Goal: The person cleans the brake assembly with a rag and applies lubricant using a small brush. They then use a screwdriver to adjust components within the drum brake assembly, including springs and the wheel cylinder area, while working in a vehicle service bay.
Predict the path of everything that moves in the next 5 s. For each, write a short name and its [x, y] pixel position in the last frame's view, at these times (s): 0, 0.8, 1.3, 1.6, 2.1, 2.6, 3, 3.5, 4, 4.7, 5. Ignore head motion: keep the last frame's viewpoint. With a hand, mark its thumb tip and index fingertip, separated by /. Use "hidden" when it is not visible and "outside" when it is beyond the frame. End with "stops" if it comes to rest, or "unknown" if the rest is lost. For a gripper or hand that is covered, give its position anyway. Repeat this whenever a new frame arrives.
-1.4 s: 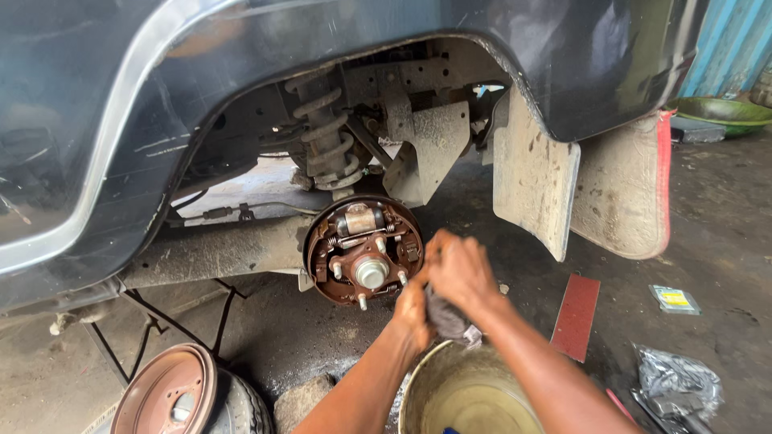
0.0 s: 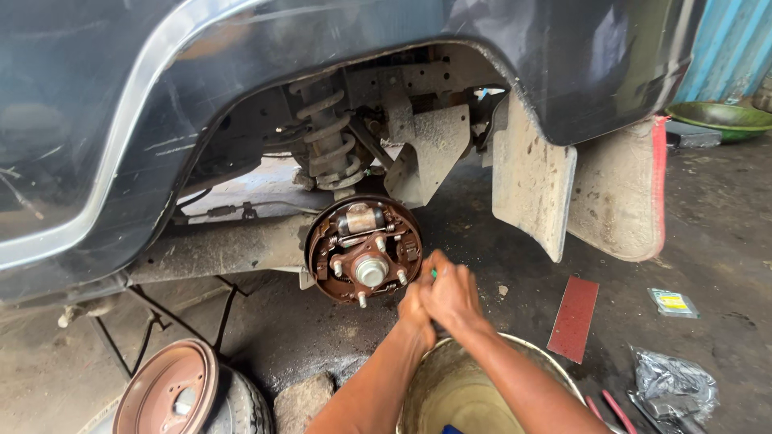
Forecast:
grey-brown cloth rag: hidden [355, 368] [355, 362] [335, 357] [356, 369] [349, 370] [340, 380] [362, 349] [374, 347] [382, 316] [368, 349]
small green-handled screwdriver: [433, 274] [408, 303] [394, 320] [388, 313] [384, 328] [386, 345] [422, 292] [424, 294] [393, 312] [391, 304] [382, 307]
left hand: [424, 276]/[434, 284] [363, 310]/[350, 331] [355, 316]/[361, 322] [337, 312]/[351, 321] [353, 330]/[367, 319] [348, 323]/[353, 317] [359, 317]/[369, 323] [372, 302]/[374, 304] [371, 295]/[372, 295] [384, 296]/[394, 297] [373, 297]/[380, 299]
right hand: [428, 274]/[425, 268] [373, 313]/[374, 311] [381, 318]/[388, 314] [388, 314]/[387, 317] [369, 324]/[373, 327] [359, 323]/[365, 323] [391, 303]/[405, 286] [391, 302]/[411, 295] [392, 316]/[396, 311] [386, 303]/[389, 298] [374, 303]/[378, 298]

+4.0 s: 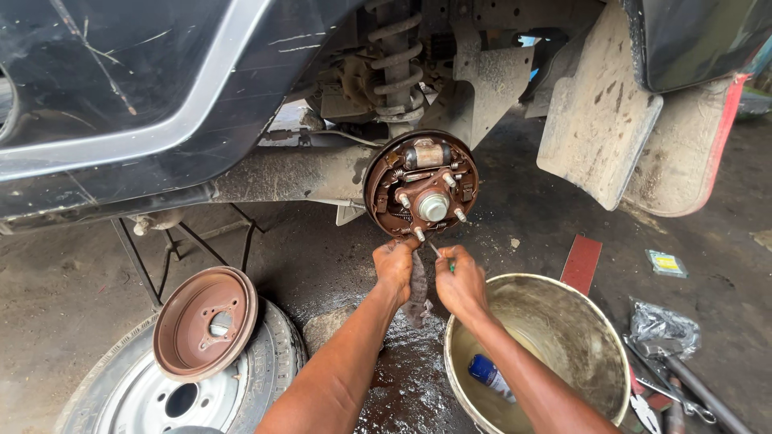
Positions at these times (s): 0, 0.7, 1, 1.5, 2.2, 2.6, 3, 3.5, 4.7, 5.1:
grey-brown cloth rag: [417, 289] [425, 261] [408, 292] [432, 292] [419, 283] [429, 285] [473, 267] hidden [363, 282] [350, 286]
small green-handled screwdriver: [443, 257] [442, 248] [434, 251] hidden hidden hidden [482, 215] hidden hidden hidden
left hand: [417, 240]/[417, 241] [428, 242]/[438, 244] [415, 243]/[422, 245] [434, 248]/[446, 242] [421, 244]/[428, 242] [429, 239]/[435, 239] [466, 224]/[473, 223] [495, 207]/[509, 210] [369, 234]/[371, 236] [362, 231]/[365, 234]
right hand: [443, 259]/[444, 256] [439, 247]/[439, 244] [428, 246]/[428, 242] [443, 250]/[444, 242] [427, 247]/[421, 244] [435, 243]/[431, 241] [477, 219]/[478, 209] [496, 212]/[492, 194] [377, 250]/[374, 253] [370, 246]/[365, 243]

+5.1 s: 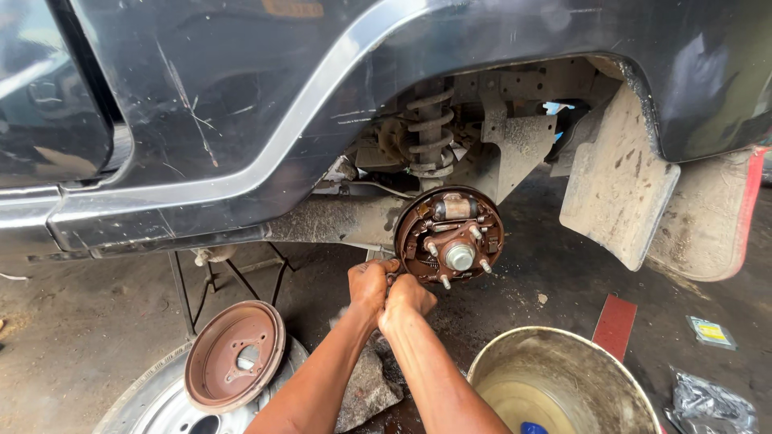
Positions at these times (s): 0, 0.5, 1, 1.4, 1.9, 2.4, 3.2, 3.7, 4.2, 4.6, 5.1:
grey-brown cloth rag: [381, 313] [381, 327] [366, 313] [363, 311] [378, 273] [385, 256] [365, 280] [352, 282] [367, 267] [356, 285] [352, 281]
small green-handled screwdriver: hidden hidden hidden hidden [456, 296] [464, 293] [393, 242] hidden hidden hidden hidden
left hand: [394, 263]/[397, 266] [386, 257]/[389, 261] [381, 254]/[378, 258] [387, 242]/[388, 242] [388, 234]/[384, 245] [396, 220]/[392, 223] [392, 224]/[381, 218] [382, 246]/[381, 249] [389, 223]/[390, 222] [385, 246]/[391, 244] [382, 238]/[383, 239]
right hand: [401, 278]/[396, 274] [398, 277]/[394, 276] [390, 266]/[385, 269] [389, 266]/[384, 272] [449, 299]/[443, 299] [453, 294]/[457, 297] [395, 248]/[407, 247] [393, 283]/[396, 258] [400, 262]/[400, 253] [399, 270]/[398, 264] [402, 267]/[400, 262]

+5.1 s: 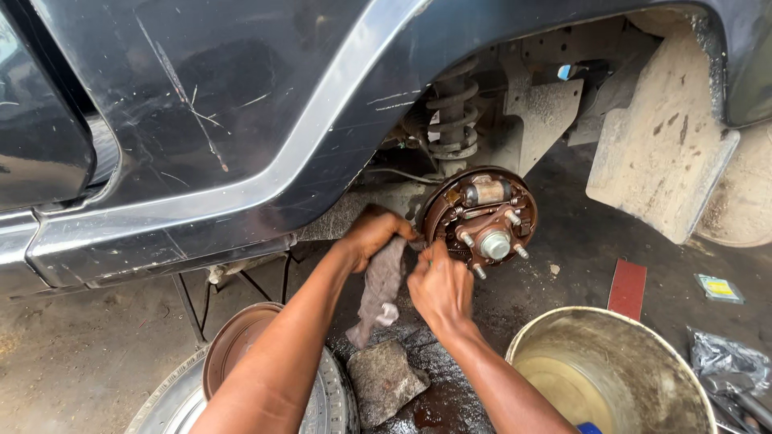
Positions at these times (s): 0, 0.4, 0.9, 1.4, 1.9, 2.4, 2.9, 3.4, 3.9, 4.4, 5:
grey-brown cloth rag: [381, 287] [392, 276] [382, 299] [369, 303] [384, 298] [388, 267] [411, 257] [383, 272] [370, 268] [370, 276] [374, 261]
small green-handled screwdriver: hidden hidden [434, 268] [439, 270] hidden hidden hidden [454, 186] hidden hidden [468, 181]
left hand: [411, 238]/[410, 238] [407, 252]/[407, 252] [417, 262]/[406, 248] [414, 257]/[396, 236] [417, 248]/[404, 233] [416, 229]/[407, 218] [438, 199]/[431, 198] [433, 202]/[428, 201] [416, 216]/[407, 204] [419, 221]/[420, 225] [409, 198]/[408, 200]
right hand: [433, 268]/[429, 261] [434, 288]/[434, 268] [431, 276]/[437, 278] [443, 275]/[433, 290] [434, 260]/[427, 279] [421, 253]/[412, 256] [444, 210]/[447, 209] [435, 208]/[423, 215] [442, 224]/[432, 218] [441, 224]/[434, 230] [468, 182]/[490, 176]

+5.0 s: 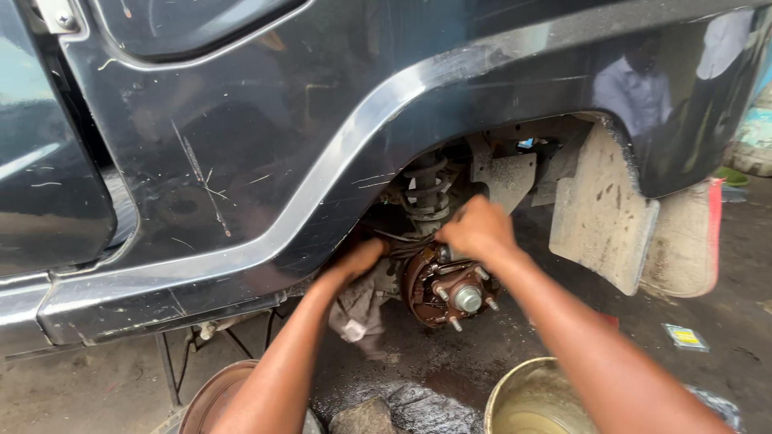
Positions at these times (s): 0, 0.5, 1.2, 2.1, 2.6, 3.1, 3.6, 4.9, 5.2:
grey-brown cloth rag: [359, 306] [380, 304] [386, 299] [385, 293] [382, 293] [377, 292] [380, 293] [379, 298] [388, 290]
small green-handled screwdriver: [439, 233] [448, 224] [446, 222] [428, 231] [429, 222] [436, 226] hidden [474, 189] [438, 223]
left hand: [390, 247]/[389, 248] [410, 247]/[398, 244] [422, 253]/[404, 231] [420, 242]/[413, 232] [409, 248]/[406, 226] [404, 246]/[404, 228] [400, 245]/[401, 224] [413, 238]/[408, 228] [421, 240]/[409, 224]
right hand: [439, 234]/[457, 228] [432, 223]/[443, 224] [437, 222]/[442, 216] [432, 236]/[427, 229] [429, 224]/[429, 220] [428, 223]/[441, 219] [422, 232]/[417, 221] [458, 189]/[470, 172] [431, 233]/[434, 220]

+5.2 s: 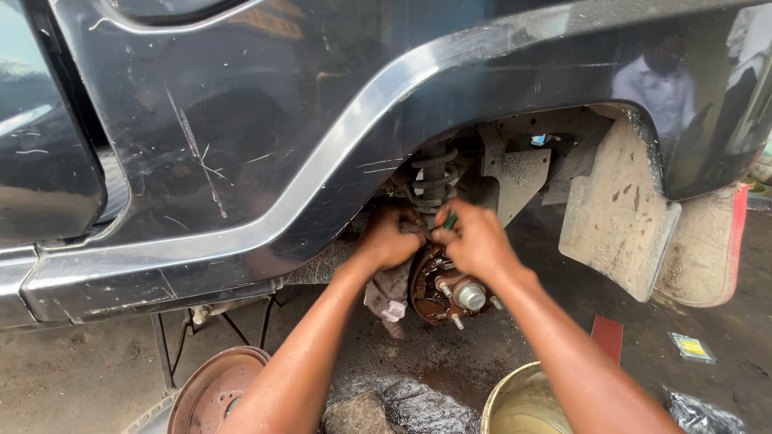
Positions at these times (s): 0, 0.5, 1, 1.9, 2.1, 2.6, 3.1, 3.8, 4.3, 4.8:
grey-brown cloth rag: [388, 291] [393, 296] [413, 272] [409, 287] [410, 292] [403, 290] [389, 284] [387, 296] [379, 296] [391, 292]
small green-handled screwdriver: [446, 224] [466, 203] [506, 180] [476, 218] [489, 201] [471, 222] [463, 221] [464, 218] [448, 222] [454, 223]
left hand: [427, 240]/[415, 222] [417, 254]/[413, 238] [445, 211]/[443, 198] [441, 234]/[440, 224] [428, 246]/[442, 231] [439, 236]/[437, 226] [409, 226]/[411, 220] [439, 243]/[438, 229] [420, 237]/[421, 229] [434, 235]/[423, 228]
right hand: [438, 234]/[443, 220] [450, 211]/[458, 208] [490, 177]/[505, 175] [456, 227]/[467, 220] [471, 208]/[479, 203] [464, 230]/[469, 223] [449, 225]/[460, 217] [444, 227]/[453, 224] [434, 236]/[440, 231] [439, 233]/[450, 227]

